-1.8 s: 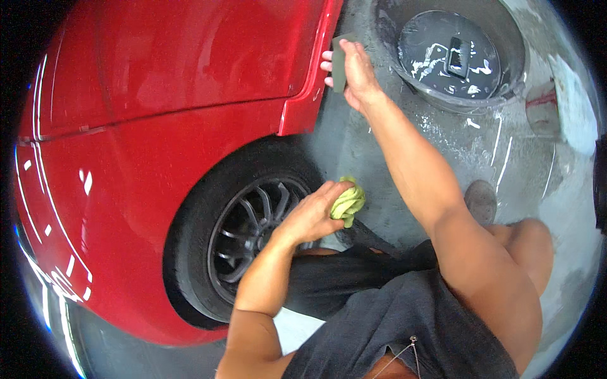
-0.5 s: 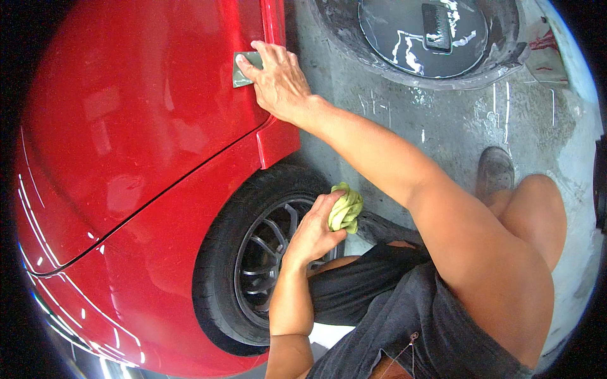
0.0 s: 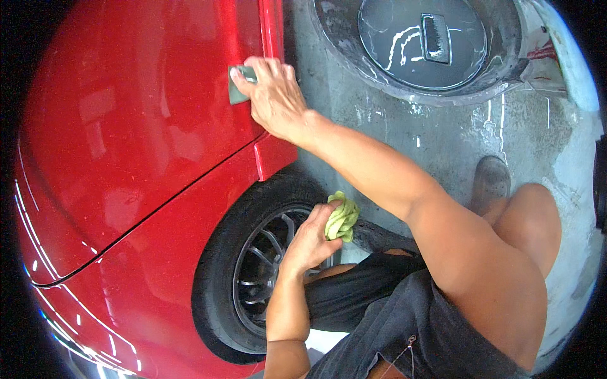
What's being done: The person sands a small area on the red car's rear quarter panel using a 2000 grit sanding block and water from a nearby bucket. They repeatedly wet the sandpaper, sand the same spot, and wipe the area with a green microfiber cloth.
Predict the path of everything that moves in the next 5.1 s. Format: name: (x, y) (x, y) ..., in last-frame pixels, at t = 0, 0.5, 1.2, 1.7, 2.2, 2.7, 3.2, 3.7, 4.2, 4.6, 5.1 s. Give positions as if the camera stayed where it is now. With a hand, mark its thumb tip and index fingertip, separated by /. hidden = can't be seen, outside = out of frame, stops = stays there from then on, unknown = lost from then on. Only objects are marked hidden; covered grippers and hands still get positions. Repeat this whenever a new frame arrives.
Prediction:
gray-green sandpaper sheet: (241, 84) (241, 87) (252, 66) (241, 93) (240, 88) (237, 71) (246, 73) (249, 82) (248, 90) (243, 69) (268, 97)
right hand: (250, 89)/(232, 70) (252, 95)/(236, 71) (263, 85)/(249, 55) (258, 103)/(238, 73) (259, 103)/(236, 76) (254, 91)/(233, 63) (257, 96)/(244, 63) (259, 97)/(243, 67) (260, 99)/(239, 73) (259, 96)/(238, 66) (284, 110)/(265, 81)

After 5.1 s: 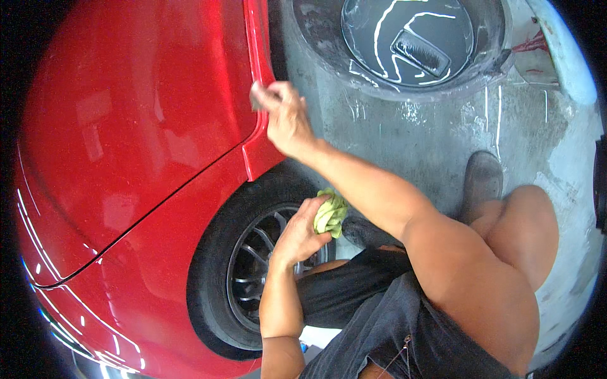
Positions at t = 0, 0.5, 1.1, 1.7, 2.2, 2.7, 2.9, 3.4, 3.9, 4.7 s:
gray-green sandpaper sheet: (258, 98) (243, 103) (242, 84) (241, 84) (239, 74) (233, 73) (232, 75) (251, 71) (239, 74) (242, 92)
right hand: (274, 109)/(254, 82) (256, 109)/(234, 88) (257, 99)/(234, 76) (257, 96)/(232, 75) (254, 88)/(230, 68) (248, 89)/(225, 67) (245, 85)/(223, 65) (263, 85)/(248, 61) (255, 91)/(232, 70) (255, 98)/(231, 78)

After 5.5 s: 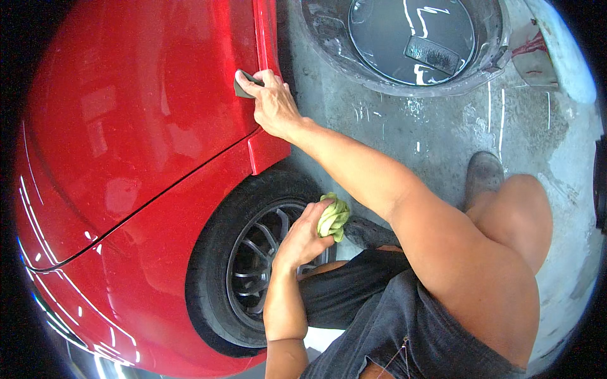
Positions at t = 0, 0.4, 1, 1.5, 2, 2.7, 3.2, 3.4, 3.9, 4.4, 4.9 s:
gray-green sandpaper sheet: (247, 85) (242, 69) (239, 78) (239, 91) (234, 72) (249, 84) (240, 93) (240, 76) (241, 73) (246, 83) (241, 79)
right hand: (256, 90)/(235, 69) (257, 85)/(235, 61) (256, 92)/(232, 70) (255, 101)/(229, 81) (250, 89)/(229, 66) (266, 96)/(246, 74) (255, 102)/(231, 84) (256, 93)/(231, 72) (252, 87)/(237, 58) (253, 93)/(239, 66) (253, 89)/(233, 66)

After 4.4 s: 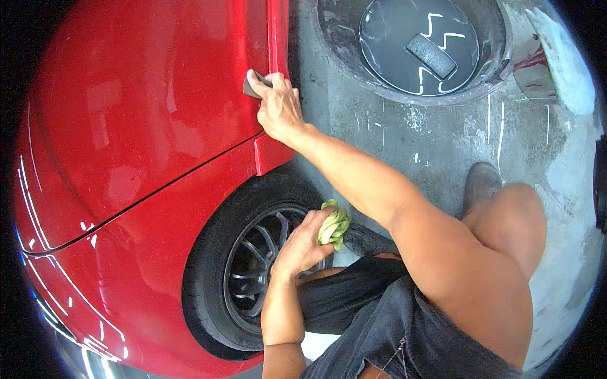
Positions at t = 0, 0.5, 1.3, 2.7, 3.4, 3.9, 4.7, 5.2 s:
gray-green sandpaper sheet: (255, 85) (251, 82) (261, 67) (156, 1) outside outside outside outside
green microfiber cloth: (334, 225) (335, 224) (333, 224) (345, 221) (383, 43) (315, 41) (269, 134) (238, 34)
left hand: (330, 246)/(333, 208) (331, 244)/(333, 207) (330, 244)/(333, 207) (346, 241)/(350, 193) (382, 55)/(382, 28) (301, 60)/(321, 23) (275, 152)/(275, 132) (244, 62)/(248, 30)
right hand: (262, 96)/(250, 69) (262, 92)/(244, 68) (271, 82)/(257, 58) (105, 36)/(115, 44) outside outside outside outside

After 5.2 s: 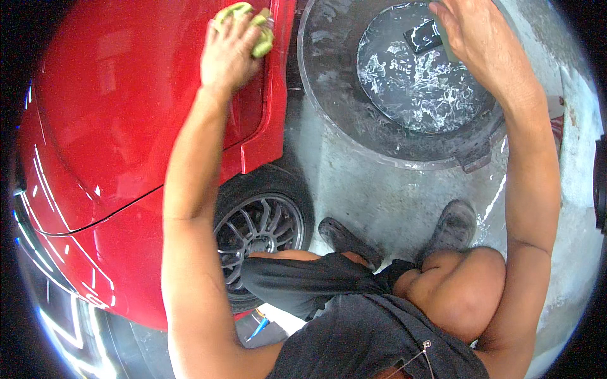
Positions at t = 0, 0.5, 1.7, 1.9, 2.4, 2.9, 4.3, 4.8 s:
gray-green sandpaper sheet: (449, 45) hidden (429, 11) outside (181, 101) (154, 148) (155, 162) (142, 144)
green microfiber cloth: (245, 28) (291, 166) (329, 223) (296, 223) (106, 251) (69, 206) (84, 220) (83, 230)
left hand: (247, 58)/(255, 26) (290, 183)/(300, 162) (323, 232)/(332, 202) (286, 229)/(292, 188) (107, 255)/(83, 224) (71, 204)/(53, 203) (71, 197)/(66, 209) (73, 206)/(66, 218)
right hand: (440, 5)/(443, 11) (439, 12)/(438, 11) (430, 12)/outside outside (156, 118)/(173, 97) (124, 157)/(145, 139) (133, 172)/(160, 151) (136, 145)/(131, 137)

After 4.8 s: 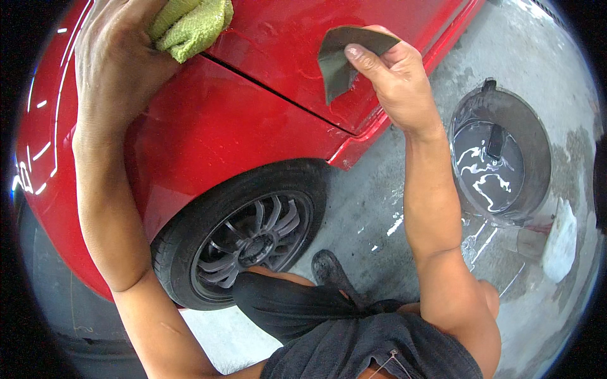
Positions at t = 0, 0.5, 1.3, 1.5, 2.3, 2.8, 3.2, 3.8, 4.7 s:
gray-green sandpaper sheet: (345, 57) (315, 66) (290, 52) (293, 55) (360, 53) (376, 83) (374, 87) (436, 90) (429, 94)
green microfiber cloth: (192, 25) (196, 26) (188, 32) (192, 30) (196, 26) (202, 25) (207, 26) (205, 27) (201, 26)
left hand: outside (203, 3)/outside (202, 19)/outside (196, 22)/outside (188, 26)/outside (192, 26)/outside stops
right hand: (346, 51)/(335, 40) (287, 64)/(312, 61) (264, 61)/(294, 61) (265, 62)/(295, 63) (369, 48)/(356, 38) (385, 87)/(373, 67) (396, 89)/(375, 74) (448, 61)/(389, 41) (447, 64)/(382, 48)

